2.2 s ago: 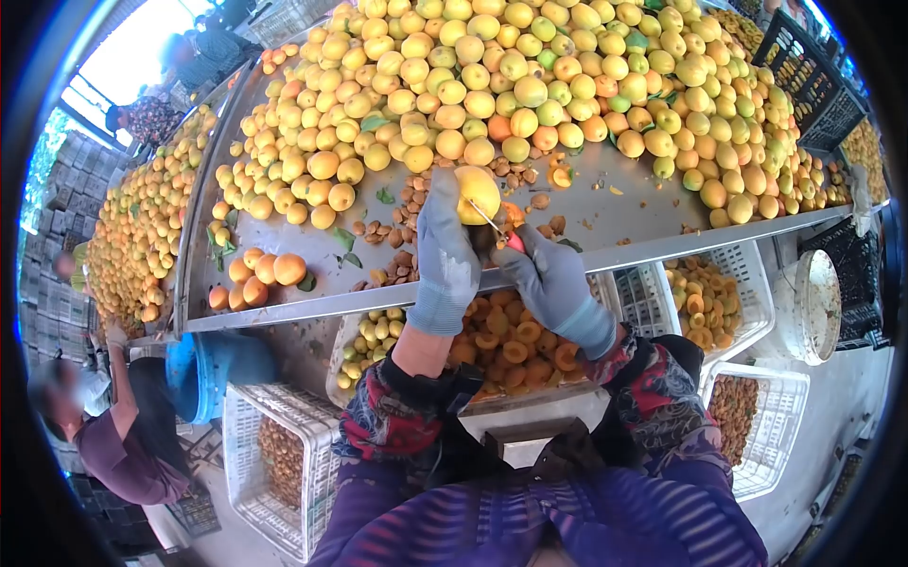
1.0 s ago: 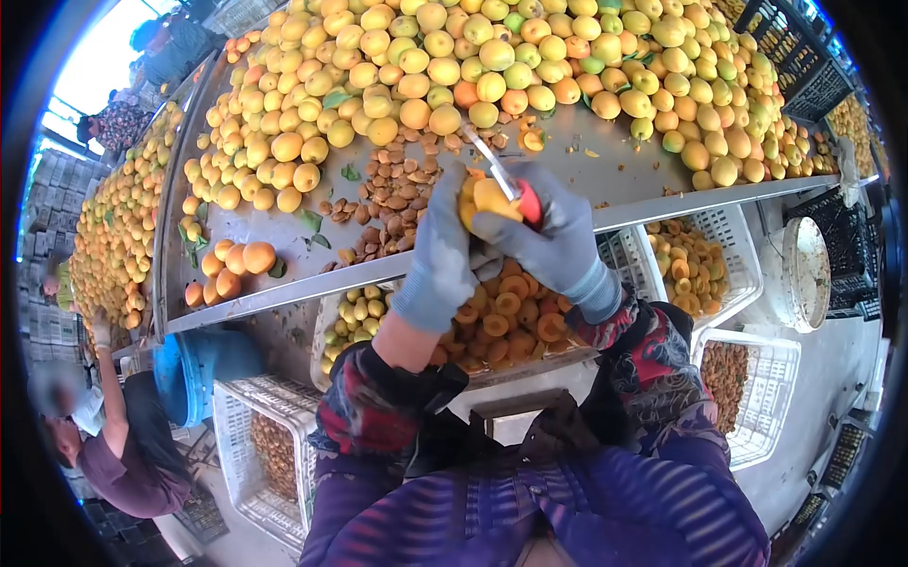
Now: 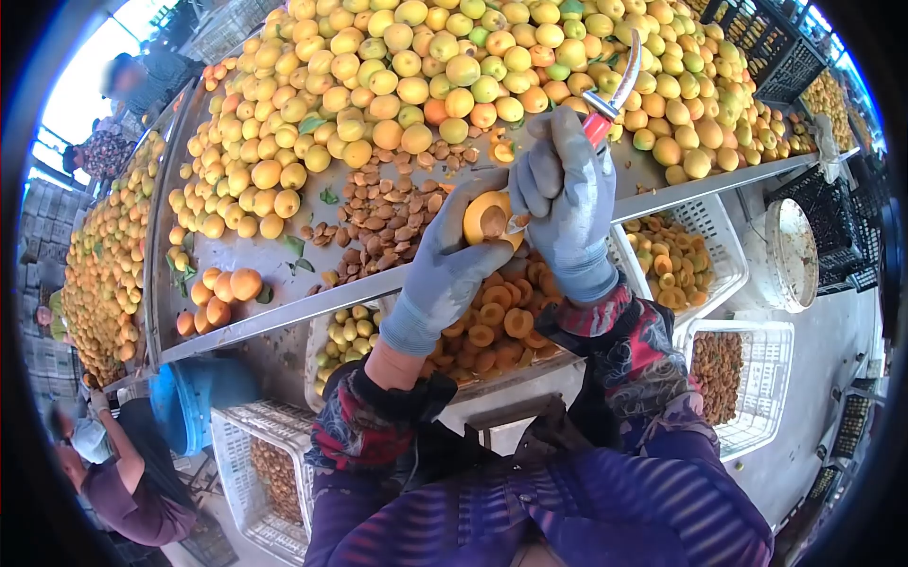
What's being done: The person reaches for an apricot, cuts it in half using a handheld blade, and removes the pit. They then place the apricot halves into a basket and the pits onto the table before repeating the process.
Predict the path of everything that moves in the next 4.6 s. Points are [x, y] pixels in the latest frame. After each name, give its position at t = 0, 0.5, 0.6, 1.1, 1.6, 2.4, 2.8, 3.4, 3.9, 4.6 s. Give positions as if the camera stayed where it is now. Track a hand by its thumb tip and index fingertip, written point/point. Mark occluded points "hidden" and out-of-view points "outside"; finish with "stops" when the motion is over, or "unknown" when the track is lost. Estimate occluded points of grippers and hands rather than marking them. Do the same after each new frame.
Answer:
red-handled curved knife: [597, 125] [583, 121] [585, 123] [578, 141] [603, 132] [611, 137] [614, 140] [621, 133] [613, 126] [625, 122]
yellow-orange apricot: [491, 221] [493, 215] [496, 212] [502, 212] [456, 213] [497, 260] hidden hidden hidden hidden
left hand: [510, 253]/[510, 184] [515, 242]/[497, 180] [517, 239]/[499, 179] [520, 231]/[504, 184] [429, 179]/[456, 187] [511, 246]/[518, 227] [482, 213]/[487, 199] [490, 103]/[512, 72] [489, 125]/[510, 95] [503, 98]/[526, 81]
right hand: [572, 115]/[536, 131] [558, 112]/[539, 132] [565, 112]/[547, 131] [565, 128]/[545, 144] [586, 124]/[564, 138] [598, 131]/[573, 146] [602, 139]/[579, 155] [605, 130]/[586, 142] [601, 122]/[580, 135] [614, 116]/[593, 130]

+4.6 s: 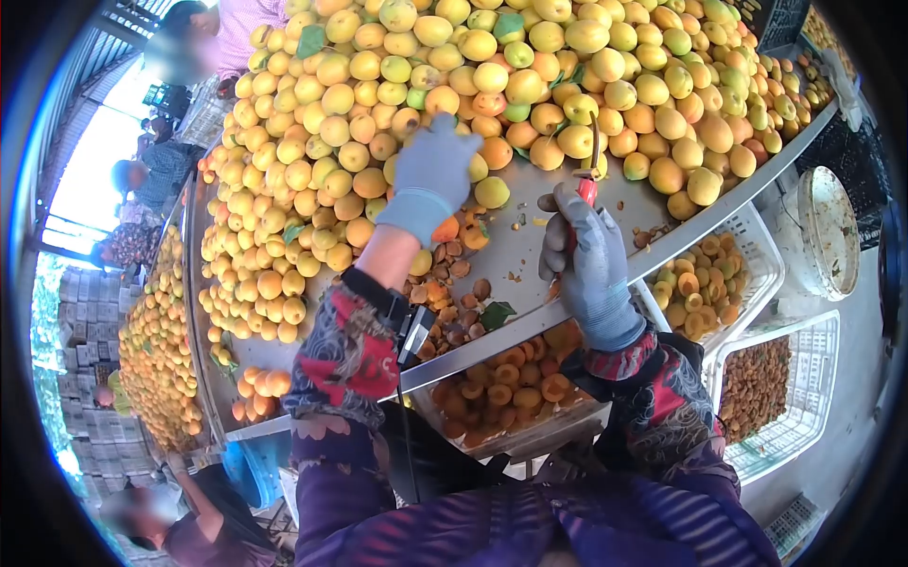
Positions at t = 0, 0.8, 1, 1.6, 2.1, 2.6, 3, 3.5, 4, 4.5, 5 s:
red-handled curved knife: [587, 190] [603, 183] [617, 175] [605, 181] [594, 193] [577, 186] [557, 193] [546, 198] [534, 203] [519, 193] [520, 194]
handful of greenish apricots: hidden [471, 178] [511, 227] [525, 238] [423, 231] [258, 456] [352, 441] hidden hidden hidden hidden
cluster of ripe apricots: hidden hidden hidden hidden hidden hidden hidden hidden [267, 314] [310, 300] [367, 312]
left hand: [455, 173]/[476, 143] [481, 197]/[474, 165] [520, 249]/[517, 207] [525, 255]/[514, 219] [421, 225]/[435, 203] [236, 473]/[253, 433] [339, 437]/[347, 429] [319, 428]/[319, 427] [242, 320]/[236, 305] [294, 296]/[276, 285] [269, 290]/[250, 277]
right hand: [569, 191]/[549, 210] [588, 188]/[562, 203] [600, 175]/[573, 192] [589, 181]/[566, 197] [579, 193]/[557, 209] [572, 187]/[545, 190] [562, 190]/[543, 189] [555, 185]/[542, 192] [519, 206]/[507, 220] [512, 198]/[500, 214] [511, 199]/[501, 214]

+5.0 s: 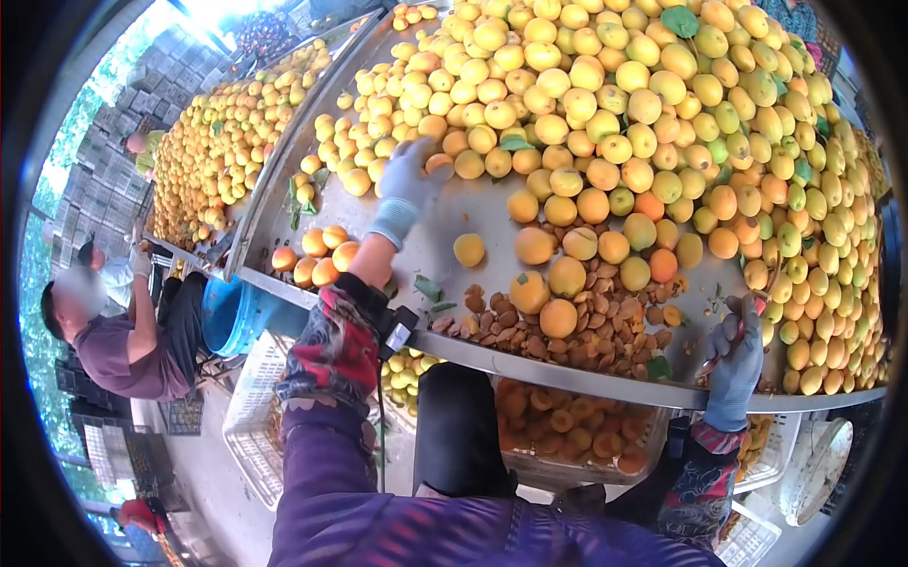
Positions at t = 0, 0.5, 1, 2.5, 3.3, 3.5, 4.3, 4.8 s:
cluster of ripe apricots: [536, 276] [451, 230] [493, 269] [493, 269] [493, 269] [495, 272] [501, 272] [511, 314]
left hand: [449, 174]/[434, 145] [454, 178]/[443, 176] [453, 140]/[440, 117] [414, 191]/[407, 175] [417, 212]/[408, 189] [455, 192]/[466, 170] [481, 204]/[483, 191] [514, 220]/[523, 189]
right hand: [753, 303]/[733, 304] [747, 300]/[730, 303] [748, 300]/[729, 303] [746, 298]/[726, 301] [732, 317]/[727, 302] [743, 304]/[724, 302] [746, 303]/[725, 307] [740, 312]/[719, 309]

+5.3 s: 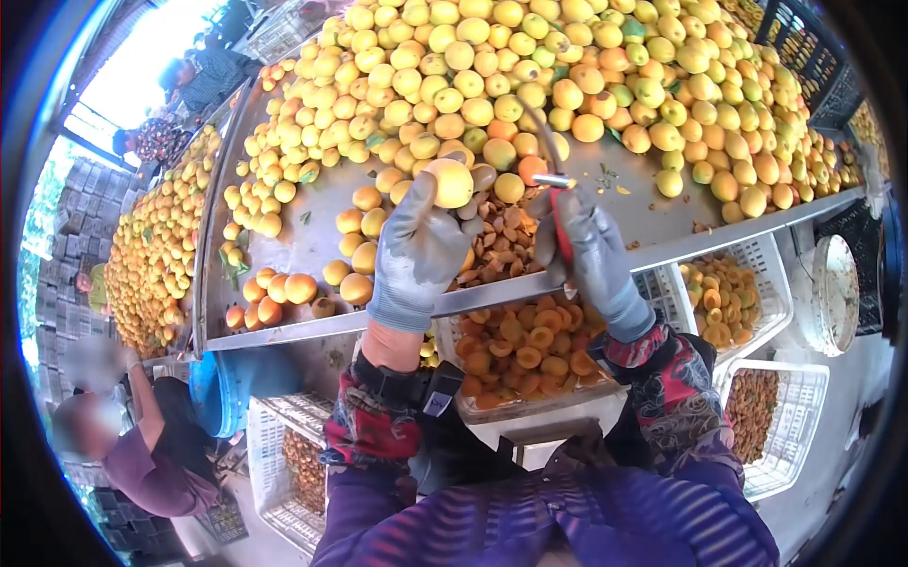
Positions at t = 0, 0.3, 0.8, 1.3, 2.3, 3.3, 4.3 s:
red-handled curved knife: [558, 196] [539, 210] [516, 212] [507, 207] [517, 225] [511, 233] [520, 238]
yellow apricot: [448, 183] [485, 206] [471, 210] [467, 209] [473, 198] [469, 204] [477, 206]
left hand: [421, 177]/[455, 165] [462, 201]/[489, 175] [464, 211]/[483, 182] [456, 204]/[482, 186] [452, 207]/[475, 165] [472, 220]/[465, 176] [471, 219]/[492, 186]
right hand: [569, 197]/[539, 213] [551, 220]/[524, 233] [519, 224]/[505, 246] [503, 218]/[495, 238] [517, 242]/[519, 256] [507, 249]/[510, 245] [514, 251]/[516, 255]

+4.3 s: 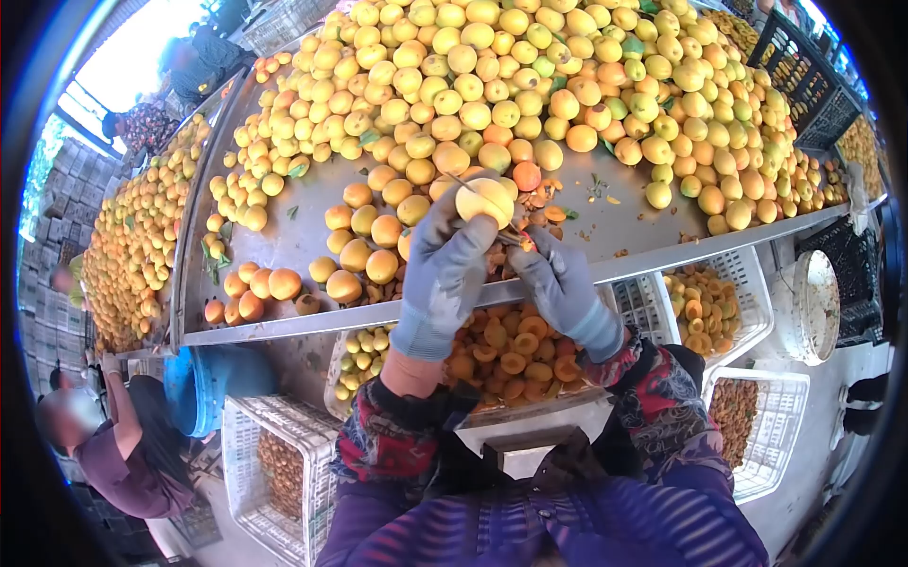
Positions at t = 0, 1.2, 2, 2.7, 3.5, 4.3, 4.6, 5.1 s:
red-handled curved knife: [521, 238] [516, 235] [535, 235] [551, 216] [562, 203] [566, 209] [556, 226] [568, 223]
yellow apricot: [484, 203] [472, 204] [475, 195] [524, 229] [512, 238] [530, 234] [522, 246] [524, 237]
left hand: [479, 214]/[497, 184] [472, 215]/[462, 169] [475, 205]/[464, 165] [517, 225]/[519, 200] [527, 235]/[522, 220] [516, 220]/[521, 214] [508, 225]/[515, 228] [523, 225]/[523, 227]
right hand: [516, 250]/[515, 255] [510, 254]/[523, 260] [540, 254]/[516, 250] [522, 226]/[528, 220] [559, 214]/[542, 235] [534, 239]/[540, 217] [524, 258]/[538, 236] [537, 248]/[557, 226]

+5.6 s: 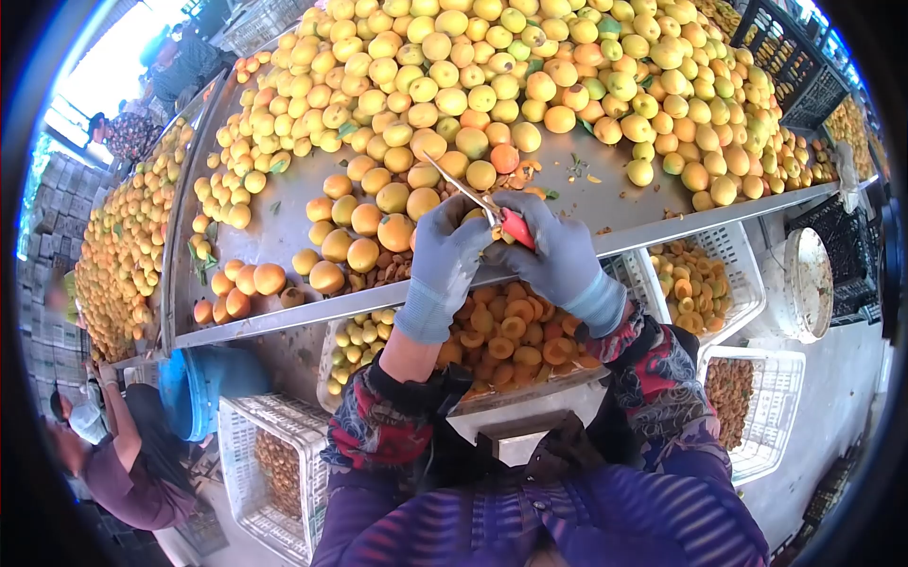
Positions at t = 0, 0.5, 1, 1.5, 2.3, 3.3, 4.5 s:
red-handled curved knife: [506, 221] [495, 204] [525, 174] [573, 154] [625, 146] [635, 148] [642, 159]
yellow apricot: [482, 223] [473, 210] [482, 199] [479, 234] [510, 218] [534, 234] [527, 225]
left hand: [490, 213]/[495, 203] [478, 201]/[482, 189] [477, 195]/[485, 176] [491, 224]/[498, 195] [496, 222]/[507, 188] [547, 252]/[545, 204] [521, 206]/[539, 206]
right hand: [491, 250]/[509, 201] [488, 235]/[496, 190] [499, 197]/[501, 167] [557, 168]/[536, 171] [609, 147]/[587, 162] [622, 139]/[583, 156] [643, 149]/[609, 166]

